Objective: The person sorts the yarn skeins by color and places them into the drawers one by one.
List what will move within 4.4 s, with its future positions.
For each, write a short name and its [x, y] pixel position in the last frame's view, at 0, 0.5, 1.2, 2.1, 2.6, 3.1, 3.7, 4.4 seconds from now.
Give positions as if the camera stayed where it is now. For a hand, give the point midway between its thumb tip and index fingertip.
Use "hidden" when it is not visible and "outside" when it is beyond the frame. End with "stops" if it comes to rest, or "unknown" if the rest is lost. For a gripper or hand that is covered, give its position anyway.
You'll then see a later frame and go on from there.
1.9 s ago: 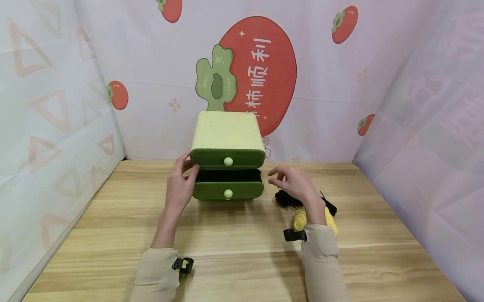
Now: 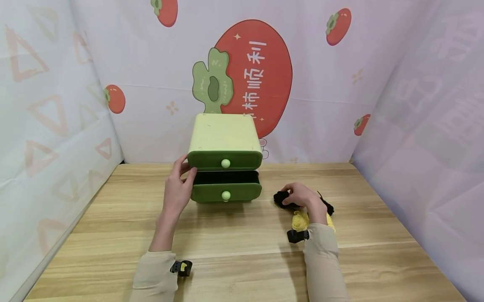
thick black yarn bundle: [286, 200] [285, 199] [283, 191] [273, 181] [263, 174] [239, 177] [227, 177] hidden
right hand: [282, 198] [283, 197] [281, 189] [272, 180] [265, 173] [242, 174] [231, 178] [226, 179]

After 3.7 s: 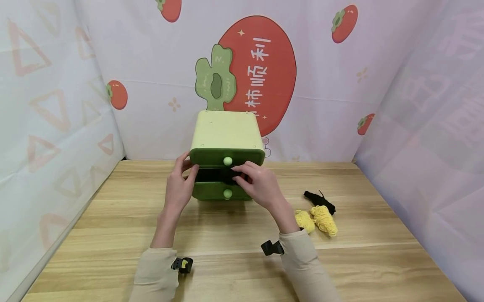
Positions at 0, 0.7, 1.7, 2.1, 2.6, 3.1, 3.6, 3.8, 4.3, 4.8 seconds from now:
right hand: [233, 176] [228, 178] [247, 172] [262, 167] [276, 166] [291, 169] [295, 175] [297, 177] [303, 183] [314, 192]

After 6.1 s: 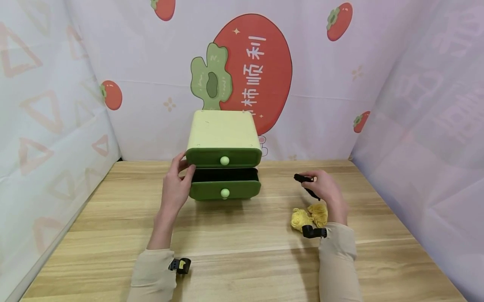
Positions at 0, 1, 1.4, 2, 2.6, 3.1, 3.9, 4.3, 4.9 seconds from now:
thin black yarn skein: [308, 185] [279, 168] [269, 167] [242, 172] [233, 174] hidden hidden hidden hidden
right hand: [302, 180] [277, 169] [267, 166] [239, 172] [232, 175] [227, 184] [219, 199] [225, 197] [225, 188]

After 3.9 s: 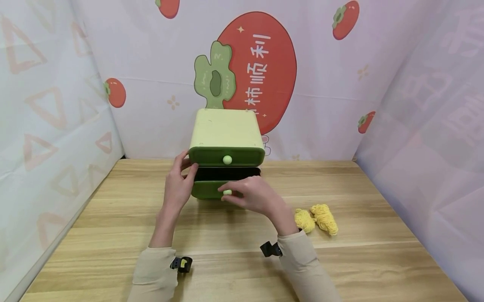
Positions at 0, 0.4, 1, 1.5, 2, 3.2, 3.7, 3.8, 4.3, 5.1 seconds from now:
green middle drawer with round knob: [227, 188] [227, 188] [227, 182] [227, 176] stops
green bottom drawer with round knob: hidden hidden [226, 194] [226, 194] [226, 194] [226, 194] [226, 193] [226, 193] [225, 195] [224, 208]
right hand: [221, 198] [227, 196] [227, 188] [227, 181] [228, 179] [224, 196] [226, 195] [226, 195] [223, 199] [225, 214]

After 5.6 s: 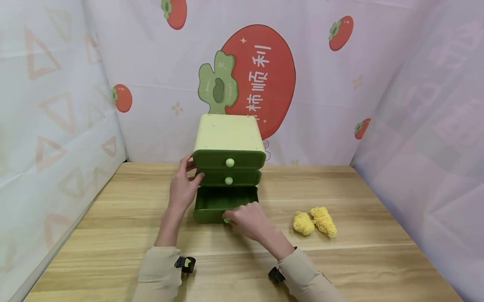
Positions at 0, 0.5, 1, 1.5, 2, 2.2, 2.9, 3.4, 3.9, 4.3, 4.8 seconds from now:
round yellow yarn ball: [303, 224] [303, 224] [303, 224] [303, 224] [303, 224] [303, 222] [306, 221] [297, 217] [278, 209] [259, 203] [231, 196]
right hand: [226, 221] [240, 212] [262, 207] [283, 211] [295, 217] [298, 221] [301, 224] [292, 221] [272, 214] [254, 207] [227, 200]

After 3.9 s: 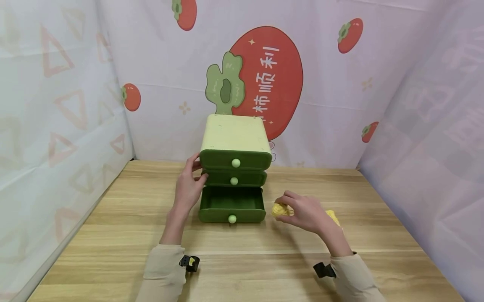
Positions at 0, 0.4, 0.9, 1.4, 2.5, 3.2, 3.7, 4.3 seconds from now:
round yellow yarn ball: [283, 211] [264, 204] [236, 196] [223, 197] [216, 203] stops
right hand: [277, 216] [259, 208] [233, 200] [221, 199] [236, 201] [277, 201] [307, 209] [327, 221]

